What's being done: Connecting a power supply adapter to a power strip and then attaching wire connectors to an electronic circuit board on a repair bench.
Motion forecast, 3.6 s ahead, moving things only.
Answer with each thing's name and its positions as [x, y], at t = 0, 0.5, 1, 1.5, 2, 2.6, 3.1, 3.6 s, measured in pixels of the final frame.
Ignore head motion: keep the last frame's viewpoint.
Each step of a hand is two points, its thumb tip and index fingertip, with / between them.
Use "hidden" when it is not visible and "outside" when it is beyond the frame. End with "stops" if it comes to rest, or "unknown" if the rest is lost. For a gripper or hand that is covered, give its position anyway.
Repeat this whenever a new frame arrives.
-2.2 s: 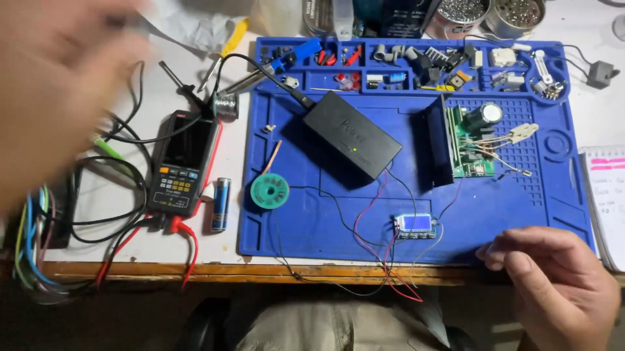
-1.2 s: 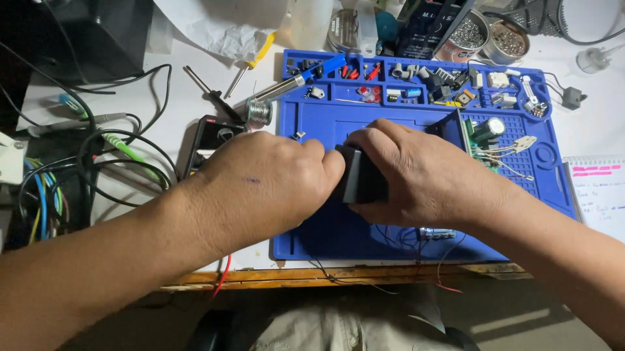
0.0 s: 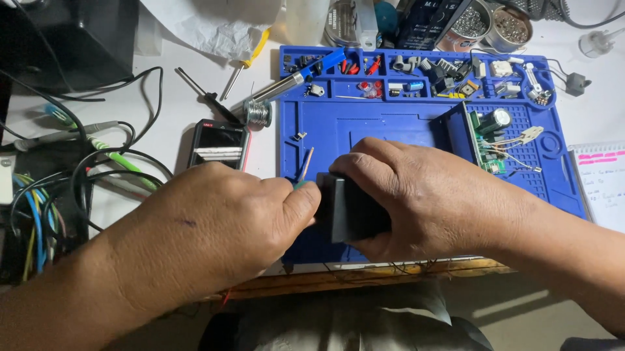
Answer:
black power adapter brick: [352, 208] [391, 169] [355, 147] [363, 140] [363, 140] hidden hidden hidden
black power cord with plug: hidden [243, 164] [278, 165] [299, 165] hidden hidden hidden hidden
small spiral notepad: [602, 185] [602, 185] [602, 185] [602, 185] [602, 185] [598, 194] outside outside
left hand: [288, 204]/[286, 209] [260, 195]/[252, 181] [293, 180]/[301, 148] [265, 216]/[278, 222] [462, 250]/[466, 234] [573, 145]/[544, 145] [588, 105]/[559, 98] [584, 69]/[572, 66]
right hand: [356, 241]/[331, 176] [382, 210]/[375, 146] [377, 174]/[374, 93] [615, 282]/[599, 244] outside outside outside outside

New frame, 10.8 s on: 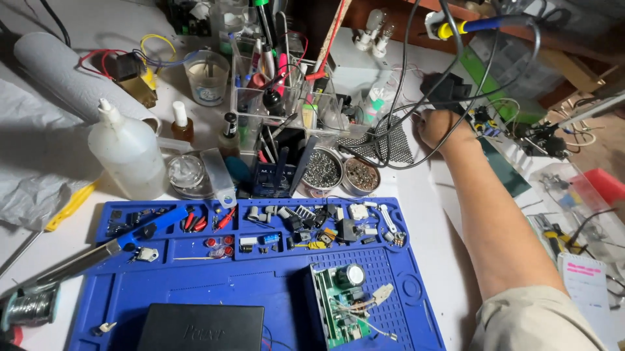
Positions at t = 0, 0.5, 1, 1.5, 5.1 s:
reddish-brown framed eyeglasses: hidden [624, 295] [624, 295] [624, 295] outside
right hand: [420, 122]/[424, 122] [475, 218]/[472, 224] [465, 225]/[461, 225] [467, 198]/[463, 202] outside

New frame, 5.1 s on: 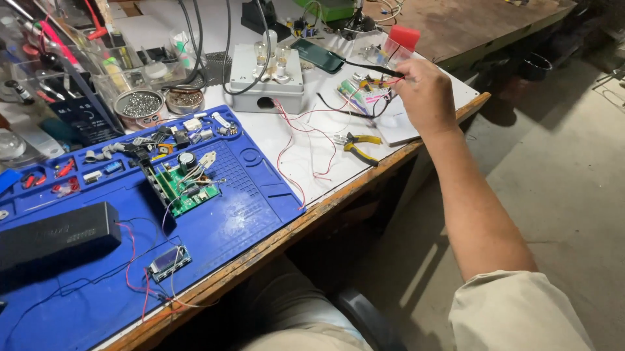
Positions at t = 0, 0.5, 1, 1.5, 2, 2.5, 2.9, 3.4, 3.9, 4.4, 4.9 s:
reddish-brown framed eyeglasses: [393, 75] [396, 64] [377, 70] [376, 68] [429, 64] [378, 63] [324, 63] hidden hidden hidden hidden
black framed eyeglasses: [359, 114] [359, 114] [359, 114] [389, 115] [420, 115] [371, 101] [371, 101] hidden hidden hidden hidden
red and white wire pair: [327, 117] [327, 117] [327, 117] [370, 105] [311, 50] [264, 192] [260, 192] [244, 224] [249, 254] [235, 143] [228, 164]
right hand: [391, 81]/[396, 70] [397, 71]/[402, 62] [381, 86]/[383, 78] [370, 85]/[381, 67] [422, 84]/[420, 65] [377, 94]/[373, 88] [249, 186]/[242, 193] [238, 225]/[232, 210] [241, 234]/[243, 236] [227, 144]/[232, 144] [222, 158]/[224, 159]

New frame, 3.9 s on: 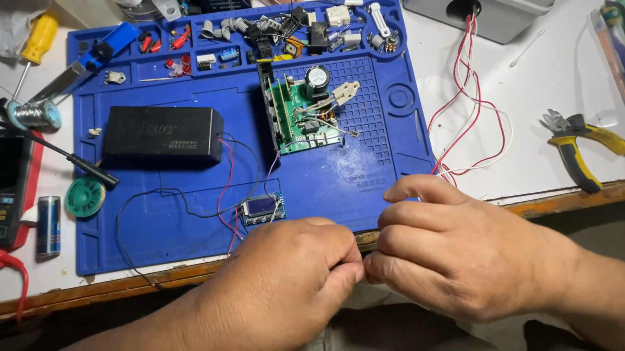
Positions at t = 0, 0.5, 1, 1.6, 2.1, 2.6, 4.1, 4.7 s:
red and white wire pair: [365, 261] [401, 75] [378, 105] [368, 116] [363, 120] [358, 123] [367, 116] [369, 110]
white ceramic wire connector: [345, 93] [345, 93] [351, 107] [347, 111] [347, 111] [349, 108] [352, 100] [351, 100]
left hand: [359, 268]/[344, 272] [326, 123]/[318, 113] [336, 114]/[329, 107] [331, 117]/[327, 109] [330, 113]/[333, 105] [331, 104]/[336, 103] [340, 94]/[332, 118] [337, 101]/[335, 114]
right hand: [379, 270]/[375, 257] [394, 79]/[402, 83] [379, 102]/[380, 104] [373, 112]/[373, 116] [371, 110]/[376, 112] [368, 114]/[374, 114] [368, 114]/[373, 114] [370, 108]/[373, 108]

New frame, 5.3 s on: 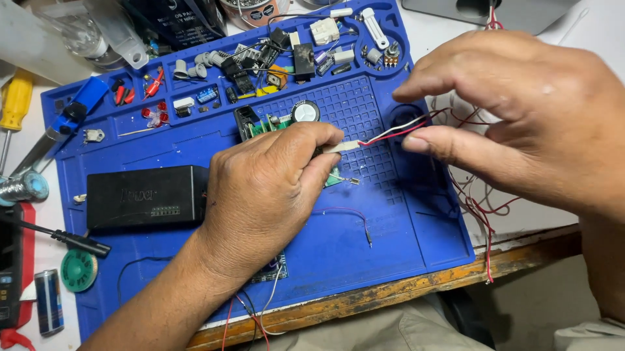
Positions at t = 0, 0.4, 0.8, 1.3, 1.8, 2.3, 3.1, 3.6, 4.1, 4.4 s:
red and white wire pair: [391, 132] [390, 127] [392, 116] [389, 110] [378, 95] [382, 101] [369, 140] [379, 148] [359, 156] [358, 154]
red and white wire pair: [480, 213] [480, 213] [498, 209] [403, 179] [364, 144] [357, 152] [369, 143] [371, 158] [358, 162] [357, 161]
white ceramic wire connector: [344, 147] [338, 145] [339, 139] [337, 142] [330, 128] [343, 129] [350, 143] [343, 157] stops
left hand: [338, 152]/[333, 140] [329, 151]/[336, 135] [331, 147]/[337, 128] [338, 153]/[337, 136] [325, 138]/[331, 120] [357, 149]/[348, 150] [345, 162]/[340, 134] [337, 157]/[341, 147] [343, 158]/[341, 155] [344, 156]/[340, 154]
right hand: [404, 144]/[406, 96] [543, 210]/[541, 168] [493, 216]/[462, 206] [407, 169]/[391, 150] [381, 146]/[387, 141] [367, 157]/[377, 156] [376, 144]/[384, 137] [379, 157]/[388, 151] [365, 153]/[393, 160] [364, 156]/[381, 157]

